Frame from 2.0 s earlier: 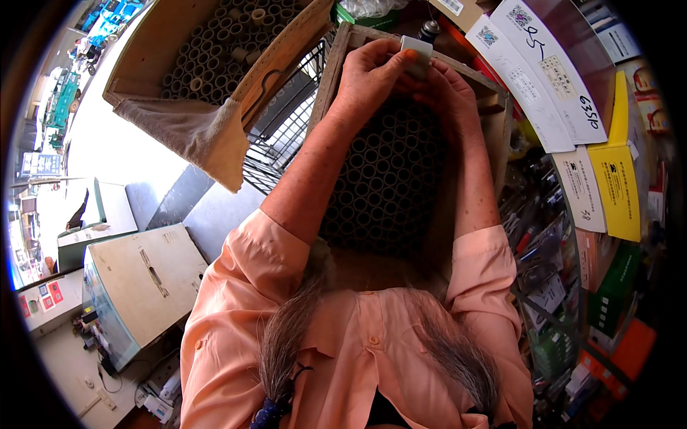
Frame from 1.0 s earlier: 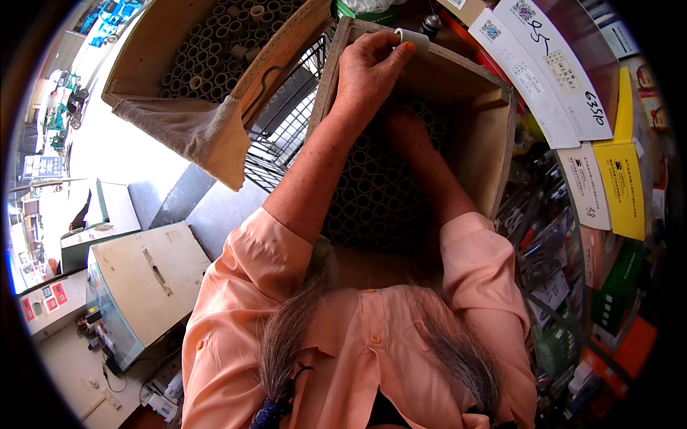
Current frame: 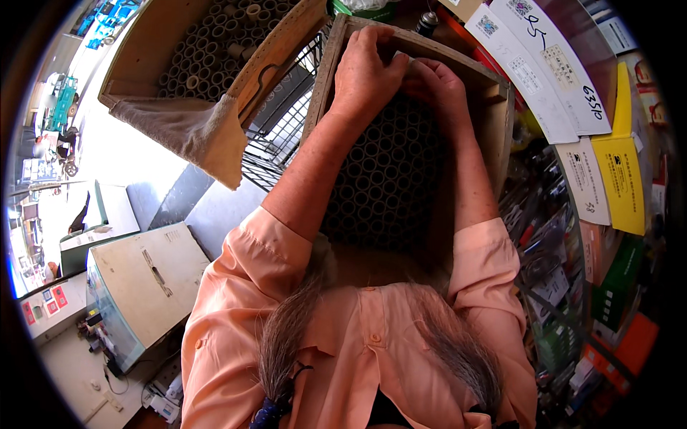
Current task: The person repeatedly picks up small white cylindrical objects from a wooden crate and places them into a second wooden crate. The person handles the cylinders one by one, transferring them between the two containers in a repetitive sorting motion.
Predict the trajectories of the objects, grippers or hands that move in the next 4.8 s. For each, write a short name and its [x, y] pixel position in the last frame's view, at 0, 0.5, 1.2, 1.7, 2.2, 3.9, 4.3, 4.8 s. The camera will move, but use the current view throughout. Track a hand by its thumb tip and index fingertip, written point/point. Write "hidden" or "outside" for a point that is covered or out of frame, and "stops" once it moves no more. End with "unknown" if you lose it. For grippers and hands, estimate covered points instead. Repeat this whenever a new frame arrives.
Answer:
left hand: [403, 55]/[388, 32] [395, 46]/[377, 22] [395, 46]/[377, 20] [402, 52]/[383, 22] [382, 24]/[368, 6] [252, 57]/[264, 44] [252, 58]/[251, 52] [244, 62]/[244, 60]
right hand: [417, 63]/[411, 60] [370, 110]/[369, 97] [372, 123]/[363, 117] [368, 112]/[360, 101] [432, 104]/[429, 93] stops

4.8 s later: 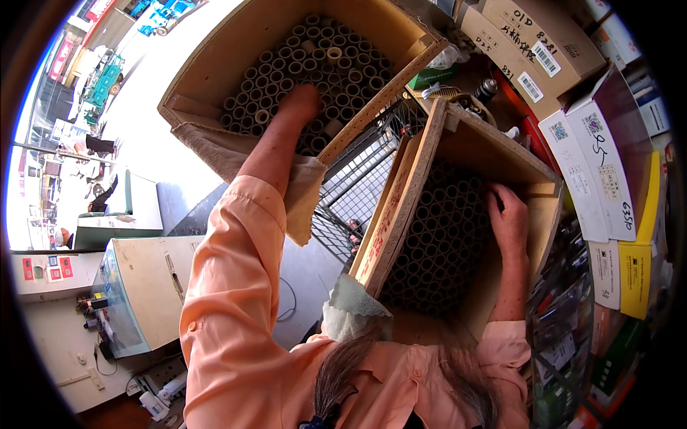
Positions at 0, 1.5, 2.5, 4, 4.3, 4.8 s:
small white cylinder: hidden hidden hidden [370, 83] [477, 168] [479, 187]
small white cylinder: hidden hidden hidden [365, 63] [482, 145] [483, 171]
small white cylinder: hidden hidden hidden [365, 40] [489, 118] [487, 147]
left hand: [315, 106]/[314, 103] [328, 107]/[325, 98] [317, 101]/[319, 97] [347, 57]/[348, 50] [469, 135]/[474, 119] [480, 164]/[479, 151]

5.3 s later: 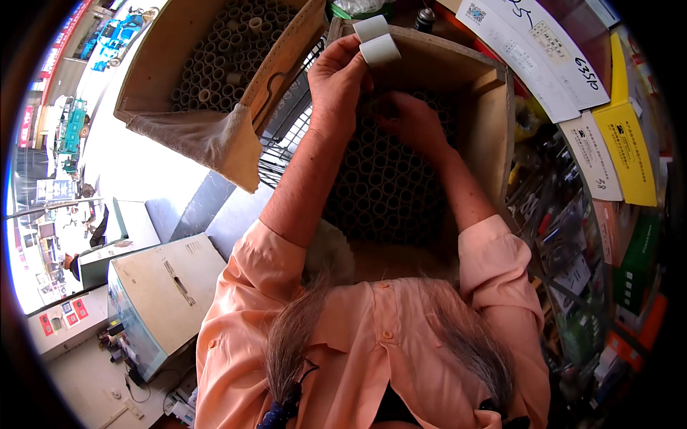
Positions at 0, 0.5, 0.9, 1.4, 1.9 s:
small white cylinder: [380, 51] [377, 46] [379, 50] [402, 69] [380, 90]
small white cylinder: [371, 29] [367, 24] [370, 28] [396, 43] [368, 20]
left hand: [371, 47]/[372, 38] [365, 44]/[366, 35] [369, 50]/[371, 38] [386, 64]/[382, 49] [368, 40]/[361, 28]
right hand: [380, 120]/[385, 104] [359, 124]/[358, 119] [372, 98]/[368, 95] [426, 67]/[413, 62] [387, 96]/[392, 82]

